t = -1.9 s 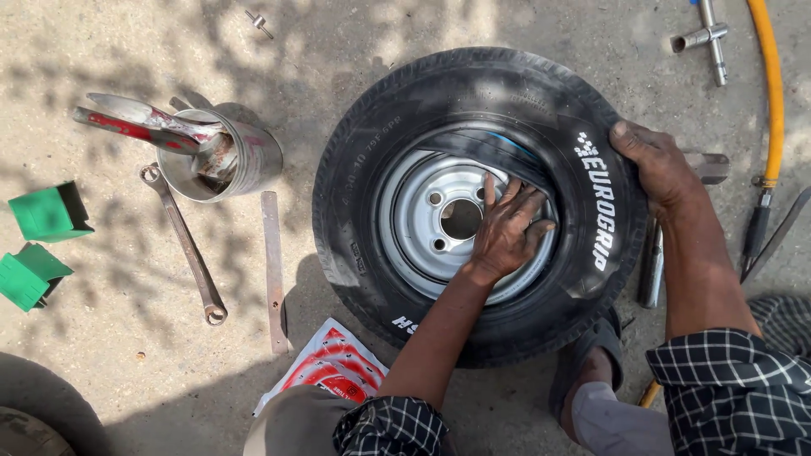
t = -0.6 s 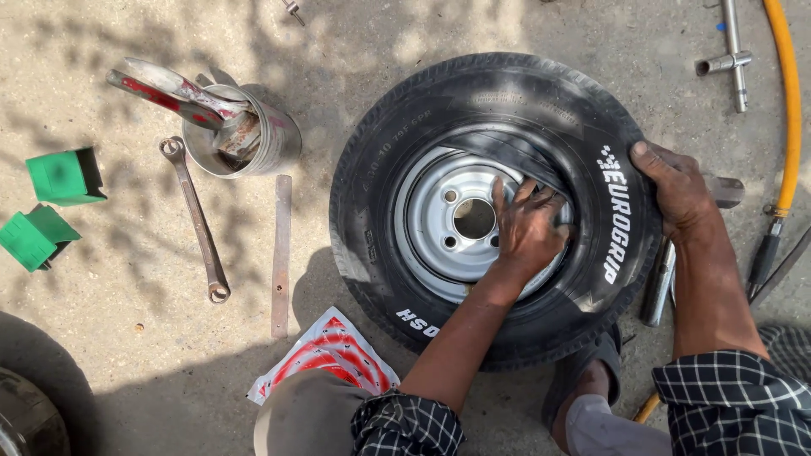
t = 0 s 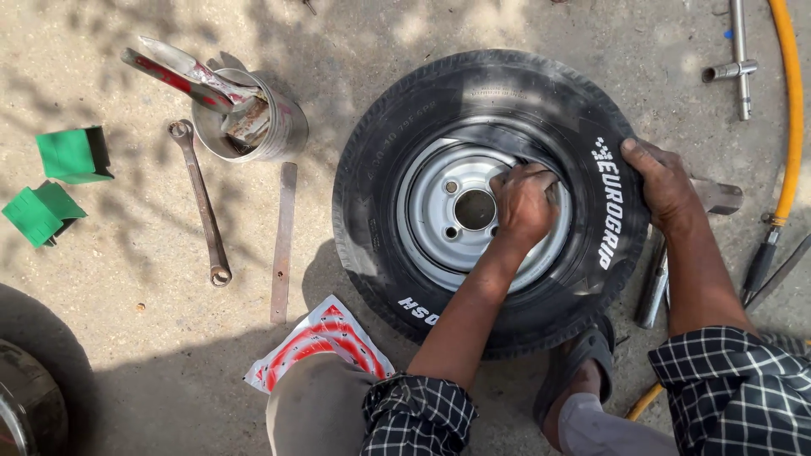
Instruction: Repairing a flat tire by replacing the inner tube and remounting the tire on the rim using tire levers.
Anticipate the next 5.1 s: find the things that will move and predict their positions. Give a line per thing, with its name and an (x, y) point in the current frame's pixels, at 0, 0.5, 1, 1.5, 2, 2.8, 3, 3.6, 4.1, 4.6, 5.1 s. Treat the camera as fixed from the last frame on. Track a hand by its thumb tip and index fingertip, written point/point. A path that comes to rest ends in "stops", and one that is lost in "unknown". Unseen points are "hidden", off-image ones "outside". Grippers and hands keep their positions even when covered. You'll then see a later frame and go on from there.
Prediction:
black Eurogrip tire with silver rim: (489, 205) (510, 228) (511, 230) (507, 234) (514, 227) (507, 224) (502, 224) (503, 223) (506, 223) (497, 230) (492, 220)
left hand: (553, 196)/(557, 187) (512, 174)/(506, 166) (518, 155)/(513, 154) (513, 130)/(512, 132) (510, 131)/(518, 126) (483, 139)/(508, 136) (484, 147)/(498, 144) (498, 150)/(501, 149) (489, 150)/(508, 132) (492, 151)/(508, 135) (436, 136)/(467, 134)
right hand: (626, 145)/(615, 148) (532, 220)/(542, 200) (521, 226)/(555, 191) (520, 228)/(548, 196) (520, 209)/(563, 175) (503, 217)/(572, 165) (492, 220)/(566, 166) (493, 198)/(560, 160) (509, 204)/(553, 171) (511, 191)/(548, 149) (488, 181)/(527, 135)

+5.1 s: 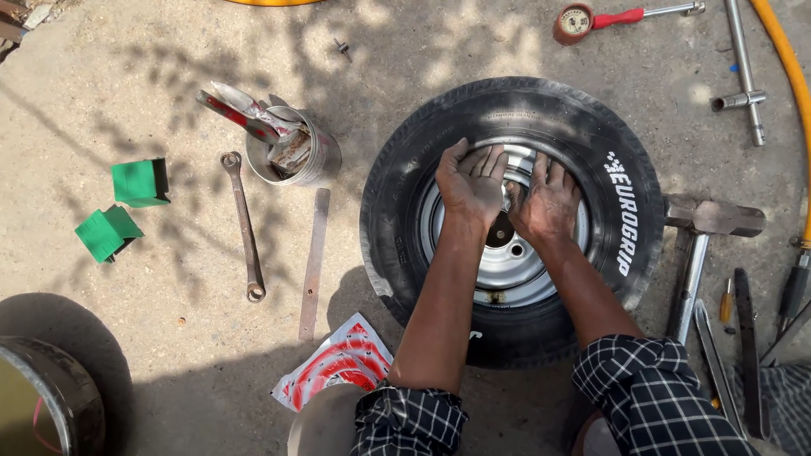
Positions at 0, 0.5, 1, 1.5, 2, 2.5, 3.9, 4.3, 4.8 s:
black Eurogrip tire with silver rim: (511, 222) (511, 217) (516, 226) (513, 213) (539, 247) (527, 211) (515, 238) (511, 223) (541, 262)
left hand: (461, 143)/(488, 146) (462, 144)/(470, 147) (449, 147)/(467, 151) (441, 144)/(468, 147) (453, 157)/(428, 133) (442, 235)/(390, 177) (443, 251)/(387, 196) (450, 294)/(366, 286) (442, 207)/(397, 168)
right hand: (507, 189)/(541, 149) (494, 186)/(516, 140) (483, 187)/(500, 141) (482, 198)/(497, 154) (545, 231)/(574, 206) (583, 215)/(640, 153) (509, 283)/(471, 231) (505, 256)/(465, 220) (487, 258)/(527, 219)

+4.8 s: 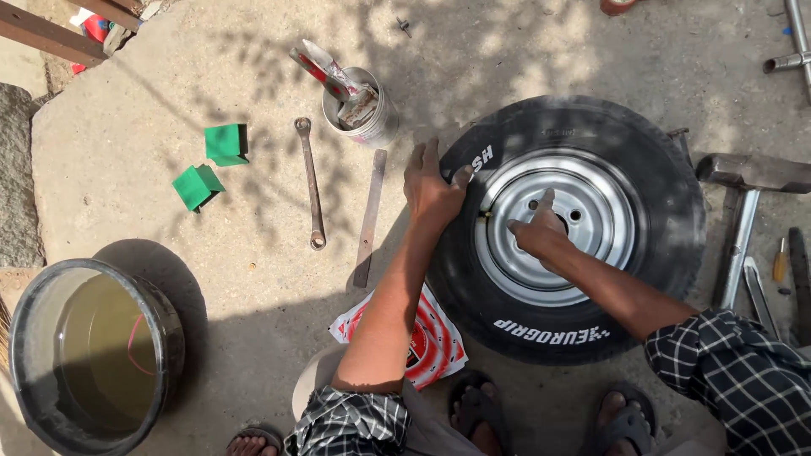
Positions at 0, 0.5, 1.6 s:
black Eurogrip tire with silver rim: (563, 229) (550, 198) (540, 188)
left hand: (468, 174)/(429, 137) (486, 213)/(426, 163) (460, 195)/(440, 143)
right hand: (511, 226)/(553, 191) (526, 244)/(519, 185) (506, 224)/(513, 180)

